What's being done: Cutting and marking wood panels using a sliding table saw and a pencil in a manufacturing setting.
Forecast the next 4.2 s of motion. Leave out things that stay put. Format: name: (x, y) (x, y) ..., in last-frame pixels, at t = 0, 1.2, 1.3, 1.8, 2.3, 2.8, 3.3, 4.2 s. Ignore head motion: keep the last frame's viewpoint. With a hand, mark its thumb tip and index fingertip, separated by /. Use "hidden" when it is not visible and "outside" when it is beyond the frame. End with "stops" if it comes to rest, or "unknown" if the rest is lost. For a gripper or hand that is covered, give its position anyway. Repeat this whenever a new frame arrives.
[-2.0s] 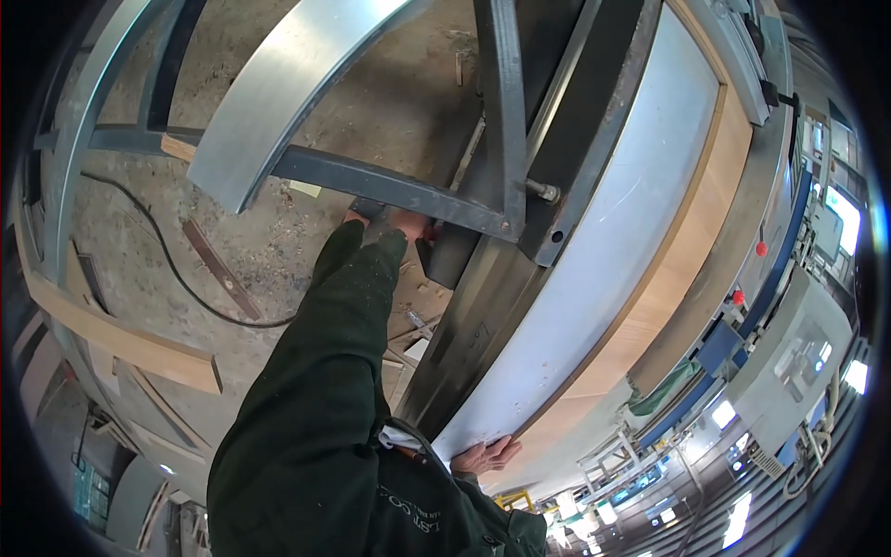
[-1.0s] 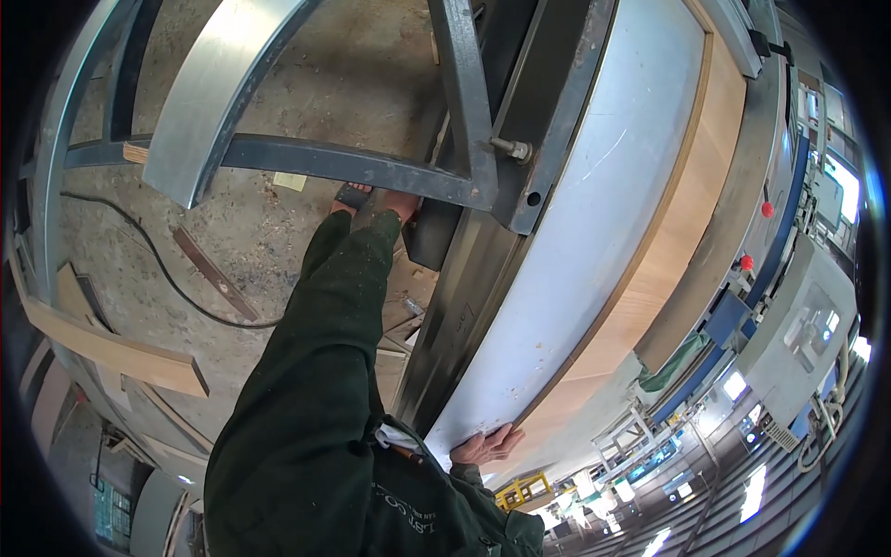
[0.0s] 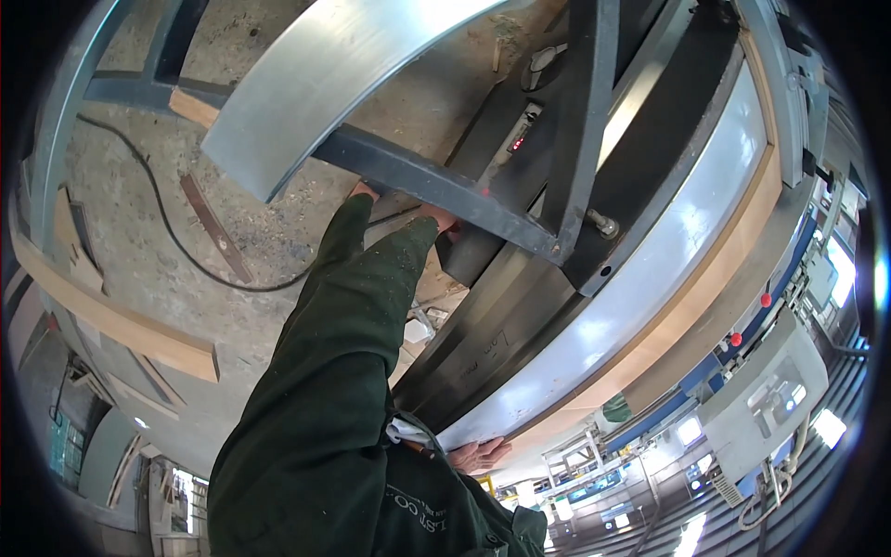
long wood veneer panel: (696, 306) (696, 306) (696, 306) (582, 366) (577, 352) (580, 356) (580, 356) (581, 421)
dark pencil: hidden (455, 278) (513, 343) (571, 329) (576, 341) (579, 347) (581, 344) (553, 331)
left hand: (473, 200)/(473, 200) (444, 291)/(452, 271) (509, 353)/(517, 336) (571, 341)/(559, 315) (579, 349)/(559, 338) (581, 355)/(565, 343) (585, 352)/(568, 338) (552, 345)/(536, 324)
right hand: (478, 443)/(504, 440) (484, 426)/(505, 425) (494, 431)/(509, 429) (476, 444)/(473, 438) (494, 444)/(492, 438) (491, 441)/(483, 438) (500, 443)/(490, 442) (483, 437)/(494, 437)

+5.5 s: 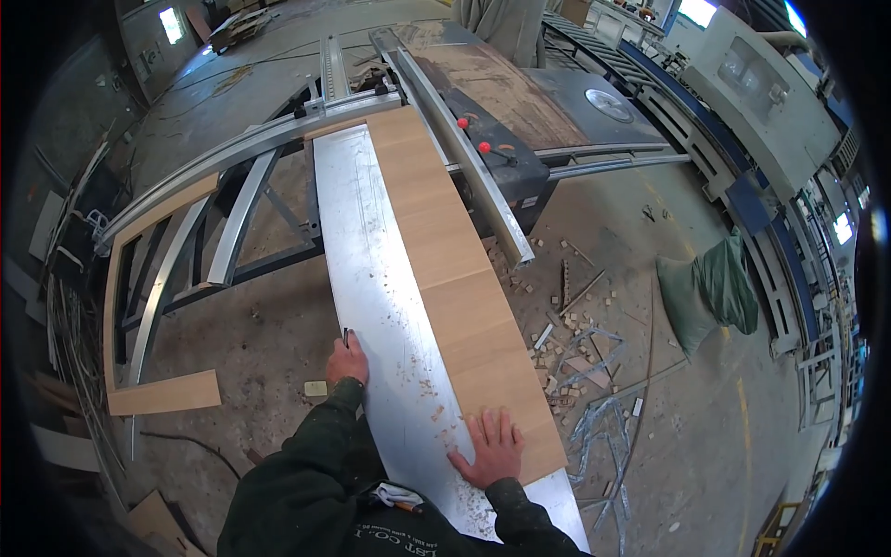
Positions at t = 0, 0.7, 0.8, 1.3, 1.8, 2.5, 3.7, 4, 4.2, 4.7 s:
long wood veneer panel: hidden (456, 262) (455, 258) (447, 236) (437, 247) (387, 134) (380, 169) (375, 166) (373, 163) (383, 164)
dark pencil: (345, 336) (351, 323) (353, 325) (354, 326) (360, 340) (316, 221) (317, 251) (313, 248) stops
aluminium sliding saw table: (390, 320) (395, 308) (395, 306) (391, 289) (388, 304) (345, 187) (339, 236) (334, 232) (335, 230) (347, 232)
left hand: (350, 334)/(347, 348) (357, 319)/(351, 333) (357, 322)/(351, 335) (358, 324)/(352, 337) (365, 339)/(360, 347) (320, 217)/(313, 233) (319, 251)/(315, 265) (315, 247)/(311, 262) stops

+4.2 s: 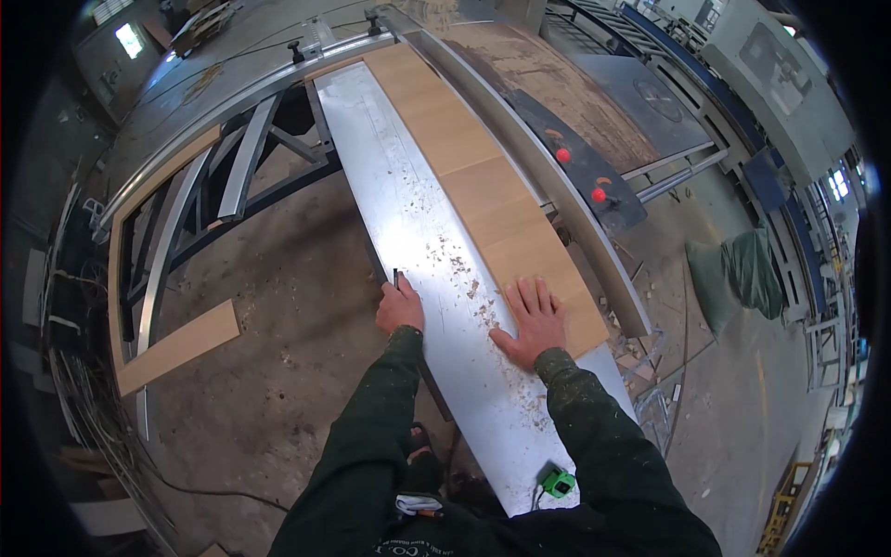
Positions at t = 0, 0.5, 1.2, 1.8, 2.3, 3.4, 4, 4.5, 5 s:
long wood veneer panel: (477, 175) (488, 177) (504, 185) (507, 187) hidden (518, 199) (516, 186) (511, 183) (507, 181)
dark pencil: (397, 277) (398, 273) (405, 273) (405, 271) (412, 271) (413, 270) (413, 262) (413, 258) (407, 255)
aluminium sliding saw table: (445, 265) (469, 261) (508, 282) (519, 292) (531, 300) (552, 300) (552, 282) (537, 286) (534, 266)
left hand: (402, 275)/(394, 292) (406, 271)/(398, 288) (413, 272)/(403, 288) (414, 269)/(403, 285) (424, 269)/(411, 284) (425, 266)/(411, 281) (424, 258)/(411, 272) (426, 254)/(411, 269) (416, 248)/(404, 264)

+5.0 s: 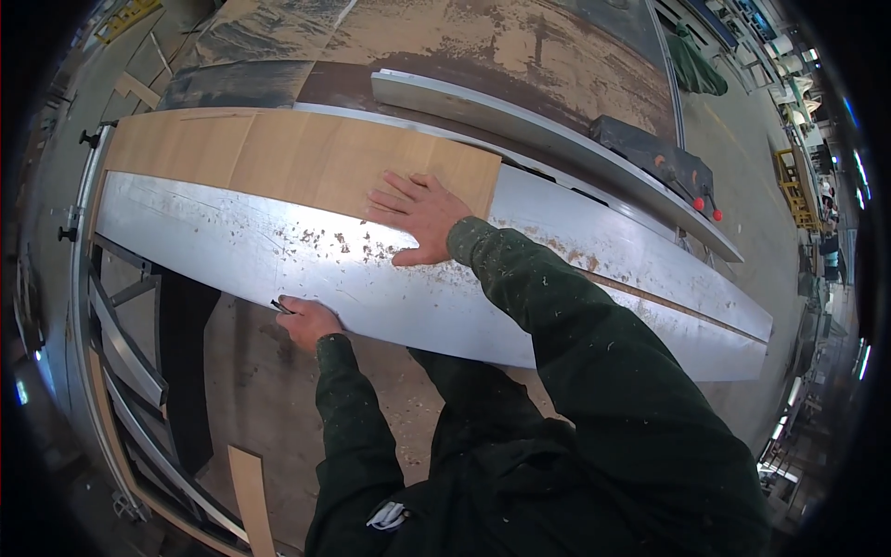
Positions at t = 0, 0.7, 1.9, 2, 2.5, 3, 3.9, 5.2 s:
long wood veneer panel: (285, 153) (225, 163) (230, 206) (221, 200) (206, 255) (199, 263) (204, 276) (195, 281)
dark pencil: (281, 306) (260, 319) (371, 313) (370, 309) (330, 392) (327, 431) (346, 449) (308, 429)
aluminium sliding saw table: (390, 265) (297, 283) (301, 261) stops
left hand: (280, 296)/(288, 311) (262, 311)/(271, 324) (385, 307)/(391, 317) (384, 305)/(392, 309) (343, 385)/(358, 390) (338, 424)/(351, 425) (355, 442)/(352, 445) (321, 417)/(322, 404)
right hand: (399, 258)/(371, 209) (370, 271)/(343, 222) (418, 276)/(427, 228) (414, 274)/(427, 232) (392, 327)/(389, 324) (386, 375)/(390, 377) (401, 395)/(398, 393) (383, 396)/(411, 387)

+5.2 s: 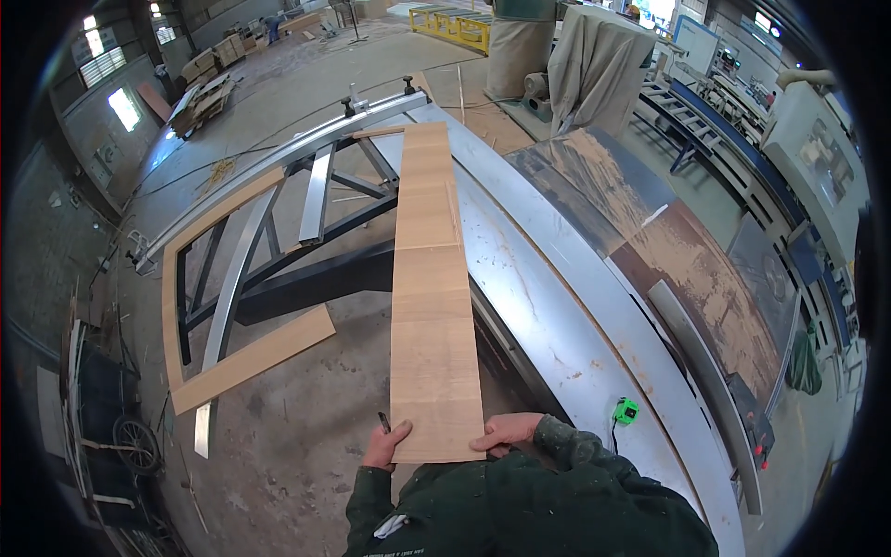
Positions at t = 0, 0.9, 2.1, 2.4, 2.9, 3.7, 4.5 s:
long wood veneer panel: (430, 267) (429, 281) (474, 281) (495, 288) (481, 308) (512, 372) (613, 444)
dark pencil: (384, 422) (385, 456) (457, 414) (498, 421) (469, 444) (488, 473) (599, 515)
aluminium sliding saw table: (564, 306) (564, 306) (575, 323) (587, 318) (594, 339) (600, 386) (524, 365)
thin wood offcut strip: (454, 212) (486, 238) (454, 394) (440, 453) (440, 453) hidden hidden
left hand: (408, 423)/(412, 419) (414, 458)/(415, 451) (479, 427)/(477, 425) (523, 428)/(517, 439) (499, 445)/(496, 438) (517, 477)/(515, 474) (606, 521)/(593, 541)
right hand: (472, 446)/(493, 458) (482, 269)/(486, 276) (582, 486)/(582, 490) (638, 432)/(637, 439) (678, 439)/(670, 451) (638, 552)/(618, 549) outside

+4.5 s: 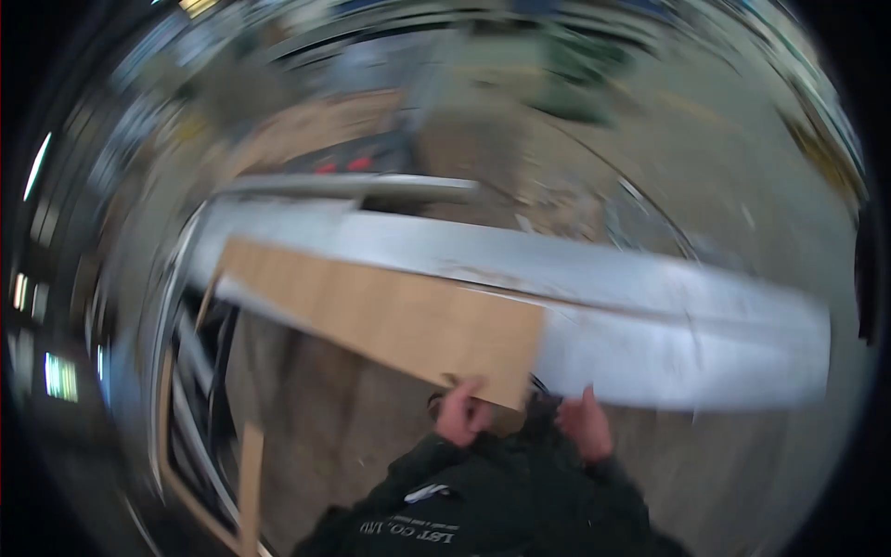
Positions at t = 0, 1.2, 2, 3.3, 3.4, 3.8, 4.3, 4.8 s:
long wood veneer panel: (376, 313) (326, 267) (340, 220) (300, 222) (299, 221) (282, 220) (265, 219) (252, 214)
dark pencil: (452, 380) (309, 293) (305, 236) (269, 232) (267, 231) (252, 230) (240, 227) (227, 223)
aluminium sliding saw table: (480, 285) (480, 285) (480, 285) (290, 286) (288, 284) (270, 283) (256, 278) (245, 269)
left hand: (473, 380)/(480, 408) (310, 295)/(312, 308) (306, 243)/(288, 248) (267, 237)/(256, 247) (263, 236)/(253, 246) (247, 235)/(241, 244) (238, 233)/(231, 242) (225, 228)/(221, 236)
right hand: (594, 390)/(569, 402) (609, 305)/(613, 318) (622, 267)/(646, 285) (547, 291)/(575, 285) (544, 292)/(572, 286) (508, 294)/(539, 284) (457, 283)/(488, 279) (423, 272)/(462, 274)

